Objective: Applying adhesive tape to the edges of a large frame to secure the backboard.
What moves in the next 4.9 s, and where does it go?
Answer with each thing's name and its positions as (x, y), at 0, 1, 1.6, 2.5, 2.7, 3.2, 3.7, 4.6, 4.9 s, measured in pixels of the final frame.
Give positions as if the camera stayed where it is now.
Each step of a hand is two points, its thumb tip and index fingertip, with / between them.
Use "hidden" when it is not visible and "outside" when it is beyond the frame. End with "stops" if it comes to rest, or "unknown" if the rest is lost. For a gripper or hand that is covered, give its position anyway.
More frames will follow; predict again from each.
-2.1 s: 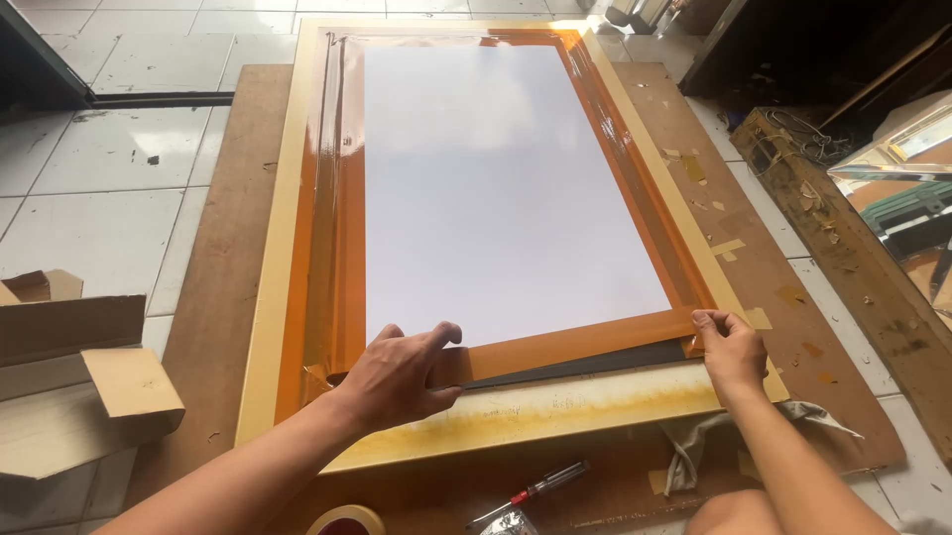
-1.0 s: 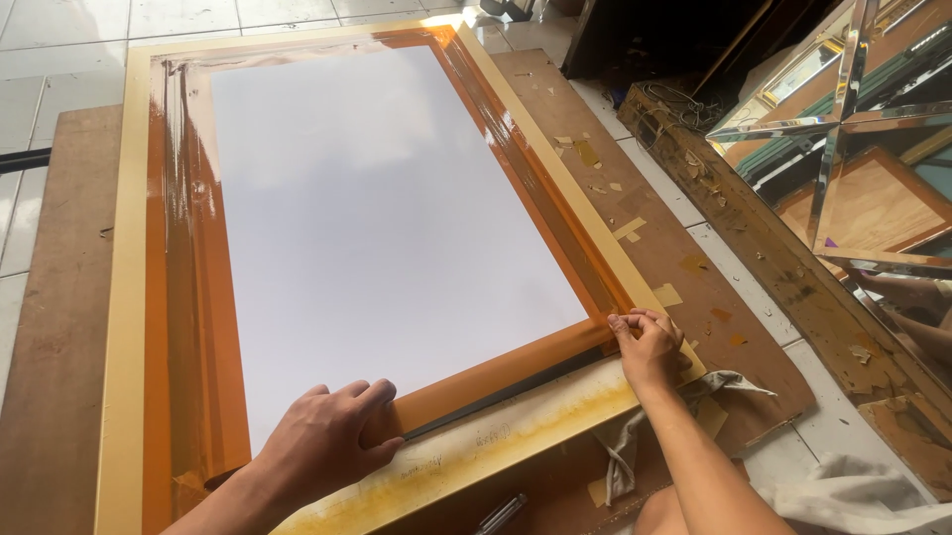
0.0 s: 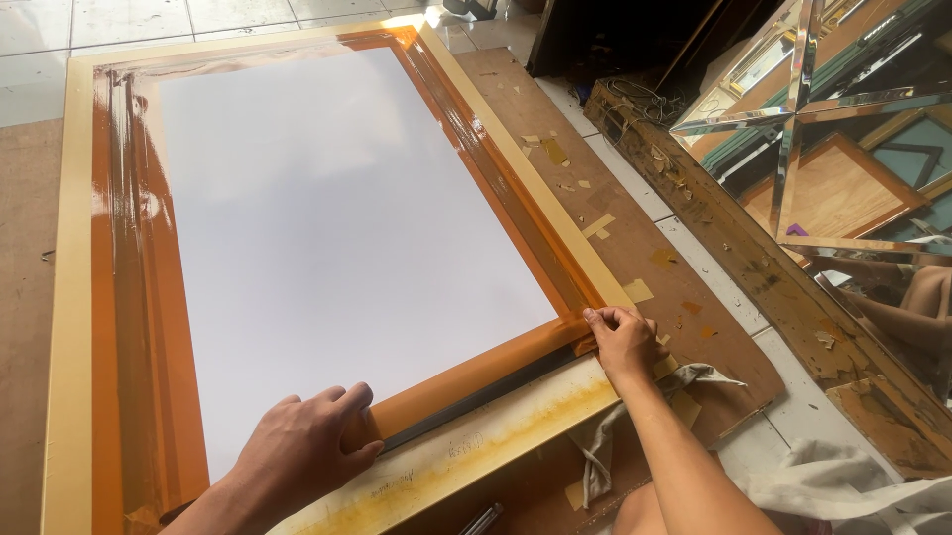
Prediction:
brown packing tape roll: (348, 428) (348, 412) (324, 439) (320, 437) (321, 438) (323, 440) (327, 439) outside outside
left hand: (372, 447)/(351, 428) (368, 433)/(350, 415) (347, 452)/(324, 437) (348, 453)/(324, 435) (347, 452)/(321, 435) (347, 452)/(324, 436) (348, 452)/(328, 433) outside outside
right hand: (586, 312)/(593, 328) (610, 272)/(610, 296) (577, 319)/(581, 335) (569, 312)/(582, 335) (565, 315)/(585, 332) (578, 312)/(594, 318) (567, 312)/(588, 319) stops

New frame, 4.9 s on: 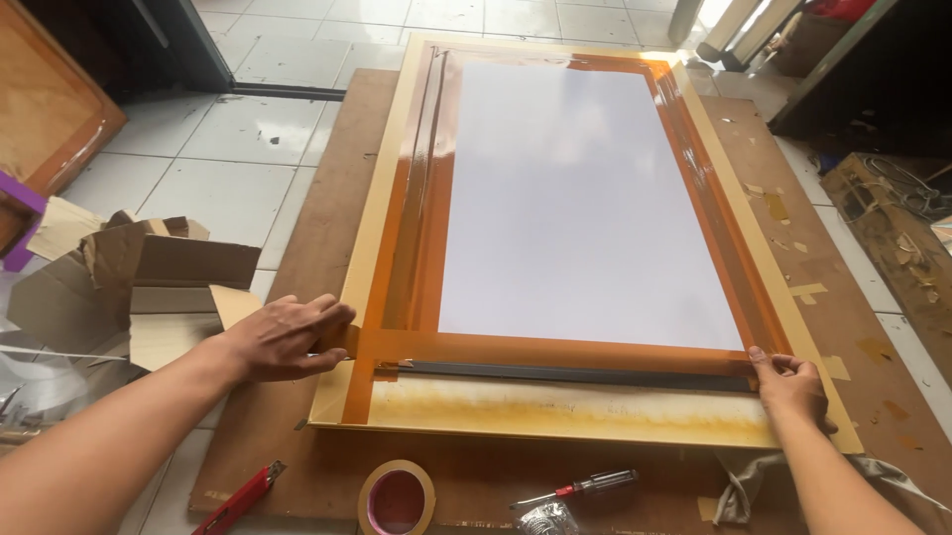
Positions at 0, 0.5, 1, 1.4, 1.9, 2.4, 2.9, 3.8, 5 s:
brown packing tape roll: (324, 339) (348, 332) (363, 333) (344, 335) stops
grey cloth rag: (753, 479) (753, 479) (753, 479) (753, 479) (753, 473) (616, 334) (483, 337) (621, 348) (715, 357)
left hand: (344, 355)/(335, 332) (368, 349)/(360, 324) (375, 343)/(377, 332) (437, 359)/(453, 323) (466, 381)/(494, 329) (480, 372)/(503, 320) (457, 360)/(462, 309) (499, 409)/(512, 355) (501, 406)/(513, 348)
right hand: (753, 344)/(771, 365) (752, 344)/(771, 366) (754, 357)/(770, 357) (765, 462)/(858, 451) (787, 460)/(785, 469) (600, 377)/(614, 364) (446, 398)/(452, 352) (613, 406)/(603, 351) (703, 403)/(699, 338)

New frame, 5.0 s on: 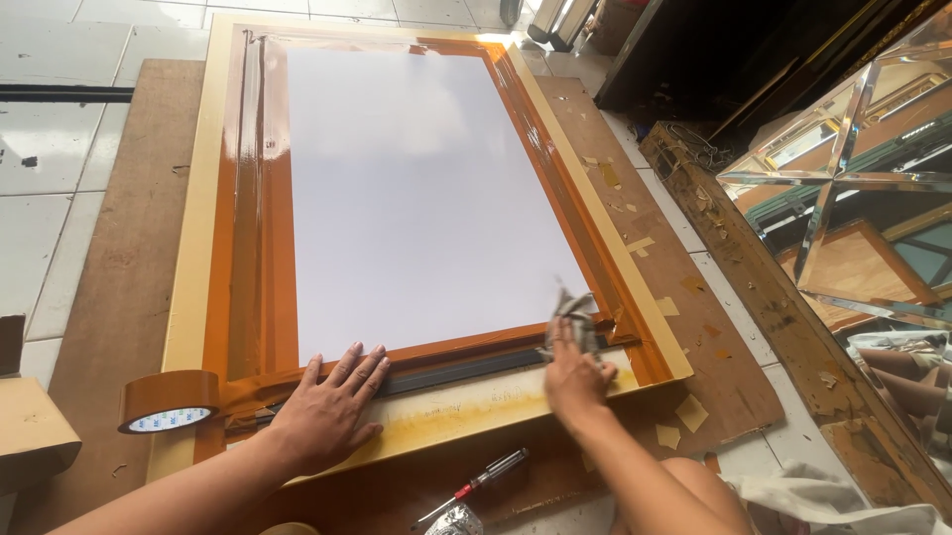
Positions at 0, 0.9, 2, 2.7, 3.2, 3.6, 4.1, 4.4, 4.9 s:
grey cloth rag: (574, 324) (556, 338) (447, 338) (527, 330) (319, 361) (267, 376) (248, 386) (294, 357) (275, 366)
left hand: (384, 426)/(387, 361) (381, 423)/(393, 367) (356, 422)/(358, 363) (327, 382)/(323, 328) (162, 421)/(190, 383) (196, 419)/(192, 376) (207, 414)/(201, 372) (212, 403)/(211, 359) (204, 408)/(208, 354)
right hand: (571, 367)/(559, 309) (551, 376)/(543, 333) (453, 391)/(438, 338) (533, 375)/(511, 327) (353, 406)/(299, 377) (296, 416)/(246, 391) (279, 430)/(236, 400) (313, 418)/(287, 363) (308, 415)/(260, 375)

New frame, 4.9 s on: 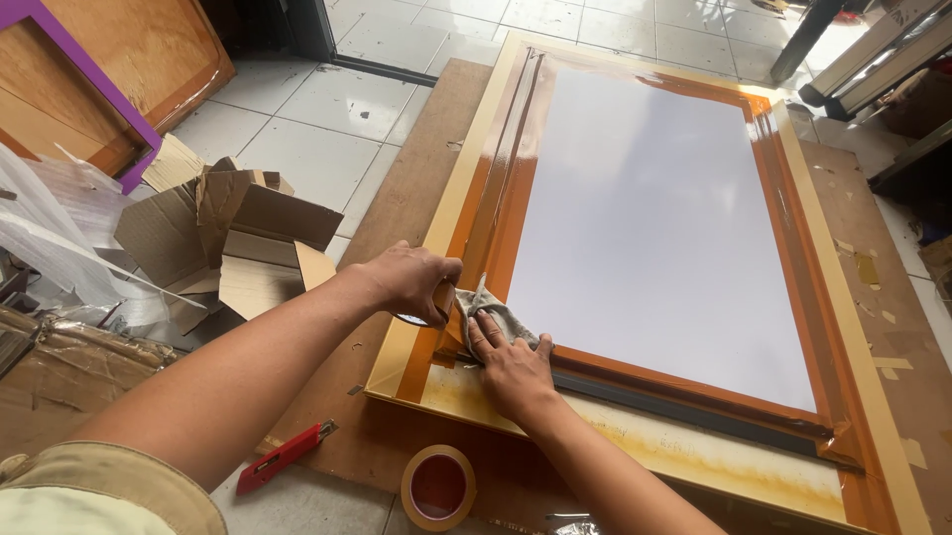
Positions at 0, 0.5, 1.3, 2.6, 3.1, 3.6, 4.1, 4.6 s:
brown packing tape roll: (428, 302) (414, 313) (402, 312) (434, 304) (431, 306) (422, 303) stops
grey cloth rag: (489, 318) (541, 319) (544, 340) stops
red utility knife: (284, 456) (284, 456) (343, 464) (475, 373) (474, 369) (476, 389) (472, 385) (471, 401)
left hand: (439, 325)/(451, 287) (423, 336)/(433, 298) (417, 326)/(420, 293) (442, 317)/(463, 288) (438, 320)/(460, 288) (430, 320)/(451, 289) stops
right hand: (495, 370)/(471, 321) (529, 363)/(537, 328) (337, 470)/(341, 459) (464, 339)/(460, 386) (460, 336)/(460, 385) (456, 355)/(460, 405) (457, 350)/(456, 399) (452, 367)/(453, 414)

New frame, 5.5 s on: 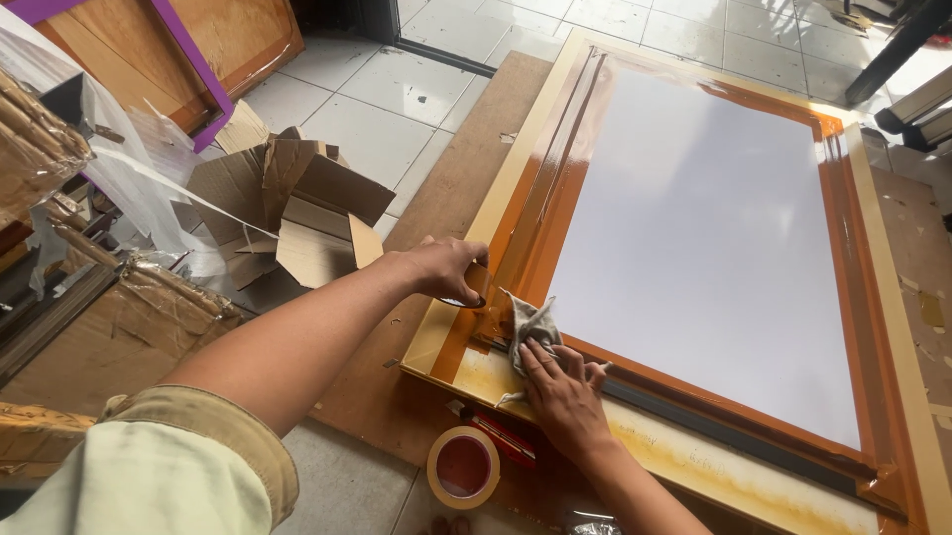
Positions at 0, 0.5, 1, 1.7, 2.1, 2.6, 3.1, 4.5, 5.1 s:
brown packing tape roll: (466, 284) (475, 287) (492, 260) (538, 317) (571, 338) (573, 320) (589, 240) (580, 334) (574, 337)
grey cloth rag: (534, 336) (560, 347) (530, 311) (585, 400) (570, 488) stops
left hand: (477, 301)/(481, 273) (481, 307)/(489, 273) (496, 286)/(488, 253) (518, 344)/(535, 330) (543, 374)/(561, 359) (548, 358)/(560, 345) (578, 278)/(584, 270) (561, 375)/(569, 360) (565, 370)/(565, 364)
right hand: (523, 379)/(519, 347) (569, 393)/(554, 354) (508, 357)/(506, 320) (547, 450)/(558, 418) (586, 344)/(603, 321) (569, 338)/(611, 301) (635, 238)/(642, 229) (597, 337)/(599, 324) (577, 374)/(626, 364)

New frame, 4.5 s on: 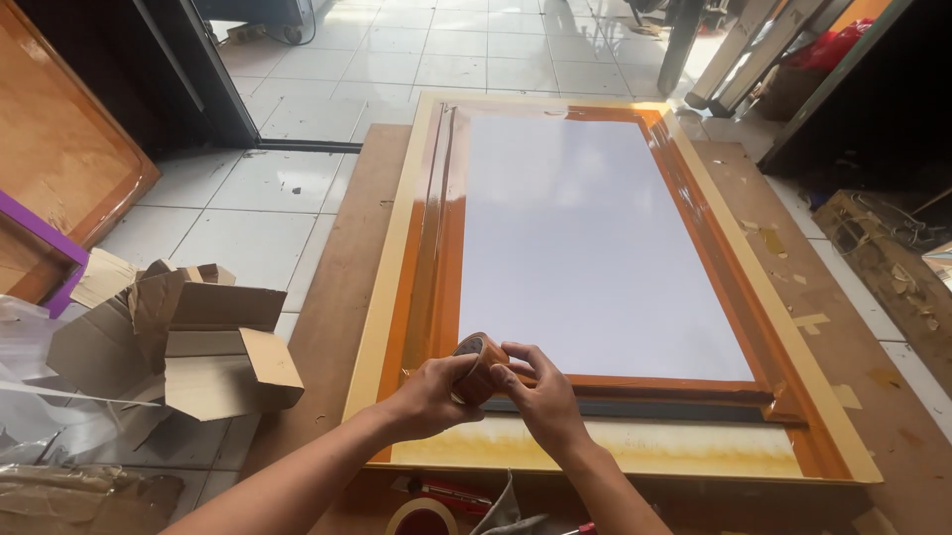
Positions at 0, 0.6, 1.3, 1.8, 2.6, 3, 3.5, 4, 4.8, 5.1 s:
brown packing tape roll: (482, 369) (481, 372) (474, 375) (473, 378) (452, 377) (477, 378) (462, 380) (508, 394) (545, 401) (554, 400)
left hand: (478, 413)/(481, 396) (485, 406)/(482, 400) (472, 403)/(476, 400) (469, 413)/(475, 408) (441, 414)/(444, 406) (469, 413)/(474, 408) (454, 423)/(452, 408) (510, 421)/(514, 384) (565, 419)/(563, 388) (575, 415)/(573, 390)
right hand: (492, 368)/(497, 353) (494, 406)/(529, 382) (489, 408)/(516, 412) (501, 395)/(515, 348) (544, 359)/(540, 351) (508, 376)/(519, 344) (523, 386)/(513, 375) (596, 372)/(594, 376) (815, 413)/(835, 421) (815, 414)/(813, 427)

